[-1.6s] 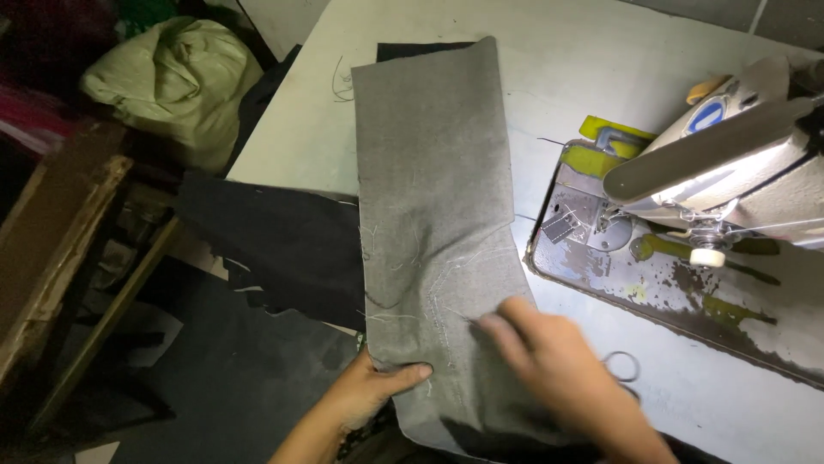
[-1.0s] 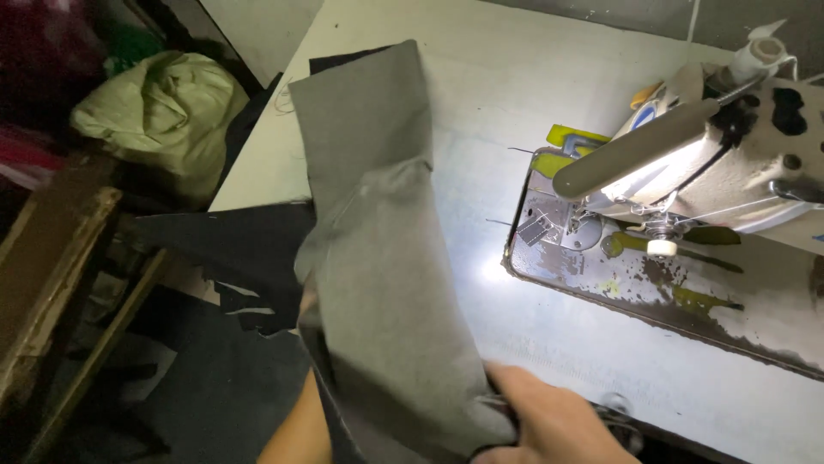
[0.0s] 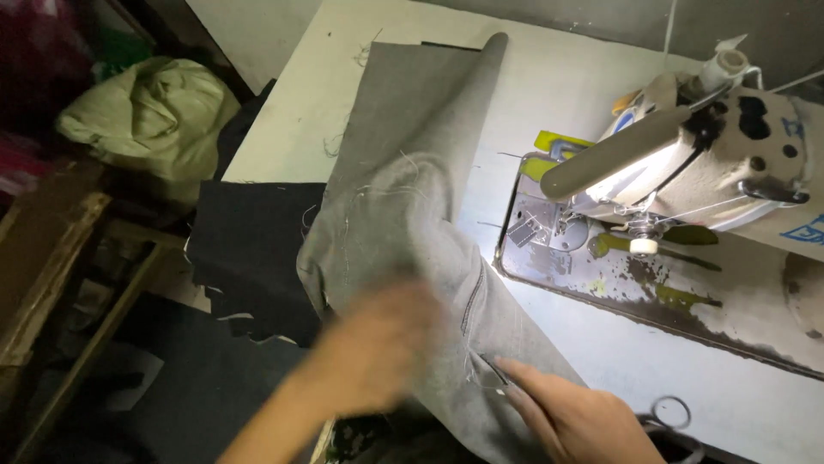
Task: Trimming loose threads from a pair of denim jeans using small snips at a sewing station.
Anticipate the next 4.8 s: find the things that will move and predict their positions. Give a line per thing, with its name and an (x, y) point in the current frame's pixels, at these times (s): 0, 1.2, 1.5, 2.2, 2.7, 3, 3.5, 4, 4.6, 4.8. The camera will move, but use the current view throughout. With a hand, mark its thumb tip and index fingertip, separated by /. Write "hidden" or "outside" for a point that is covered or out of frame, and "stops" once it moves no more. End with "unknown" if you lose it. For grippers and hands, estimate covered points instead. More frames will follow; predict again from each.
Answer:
dark denim jeans with white stitching: (412, 258) (411, 269) (410, 271) (410, 278) (407, 265) (415, 250) (411, 265) (403, 267) (349, 235) (352, 228)
metal scissors: (592, 410) (615, 331) (532, 360) (688, 364) (619, 340) (614, 342) (686, 325) (692, 337) stops
left hand: (402, 347)/(429, 307) (421, 329)/(423, 326) (427, 337)/(425, 334) (271, 284)/(291, 294) (413, 228)/(437, 194) (286, 146)/(289, 155) (332, 362)/(345, 355) (321, 322)/(328, 338) (351, 192)/(359, 167) (389, 251)/(401, 215)
right hand: (514, 402)/(499, 363) (552, 305)/(540, 293) (456, 374)/(489, 359) (600, 331)/(597, 327) (533, 319)/(545, 311) (552, 298)/(557, 305) (668, 298)/(681, 291) (617, 457)/(628, 397) (599, 314)/(591, 281) (538, 335)/(543, 297)

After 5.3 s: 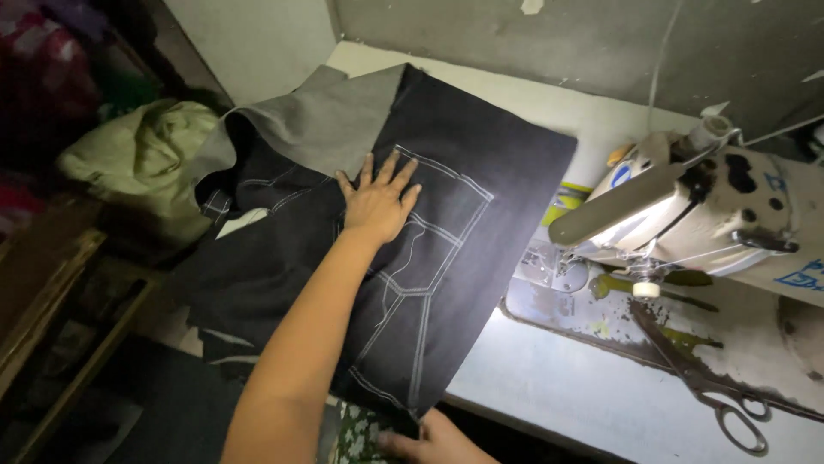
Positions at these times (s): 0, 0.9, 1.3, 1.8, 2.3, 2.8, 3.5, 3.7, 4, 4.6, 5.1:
dark denim jeans with white stitching: (373, 232) (397, 280) (402, 245) (403, 240) (411, 245) (396, 222) (395, 230) (402, 236) (395, 260) (390, 240) (393, 242)
metal scissors: (699, 379) (699, 379) (699, 379) (699, 379) (699, 379) (699, 379) (699, 379) (699, 379) (699, 379) (693, 372) (582, 385)
left hand: (418, 187)/(414, 161) (444, 232)/(437, 236) (432, 174)/(430, 173) (469, 255)/(465, 253) (518, 366)/(507, 349) (509, 292)/(514, 245) (493, 363)/(500, 332) (481, 376)/(485, 387) (473, 399)/(492, 375) (505, 375)/(498, 340) (500, 359)/(497, 361)
right hand: (375, 432)/(371, 388) (521, 408)/(511, 388) (585, 368)/(555, 338) (536, 376)/(539, 382) (564, 352)/(565, 328) (602, 324)/(587, 314) (568, 358)/(567, 350) (548, 363)/(553, 349) (576, 349)/(567, 332) (655, 340)/(671, 341) (523, 374)/(561, 384)

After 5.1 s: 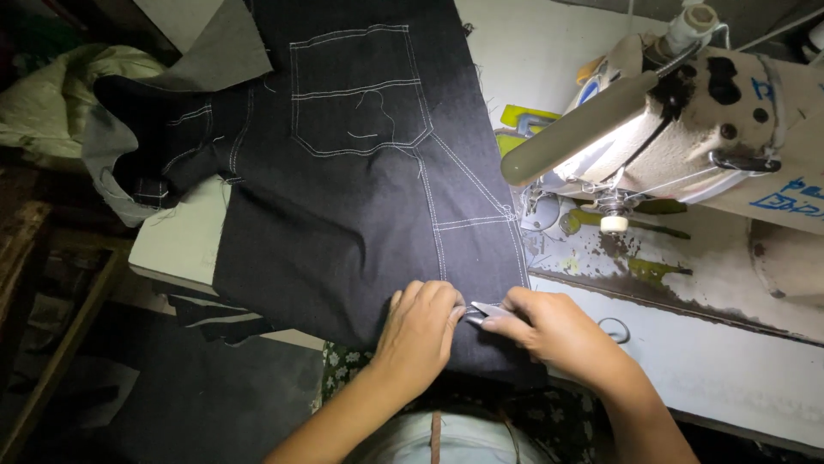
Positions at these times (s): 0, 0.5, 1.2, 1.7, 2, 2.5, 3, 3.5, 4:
dark denim jeans with white stitching: (335, 193) (335, 193) (335, 193) (335, 193) (335, 193) (337, 191) (345, 286) (356, 278) (311, 254)
metal scissors: (547, 327) (536, 317) (566, 335) (598, 326) (673, 294) (673, 326) stops
left hand: (460, 310)/(457, 312) (432, 308)/(441, 311) outside/(418, 455) (465, 334)/(472, 343) (448, 335)/(454, 337) (444, 268)/(458, 226) unknown
right hand: (485, 323)/(523, 330) (476, 332)/(513, 324) (505, 319)/(537, 339) (531, 299)/(541, 315) (637, 257)/(656, 245) (605, 301)/(587, 285) (503, 284)/(498, 261) (409, 383)/(424, 366) (447, 179)/(462, 155)

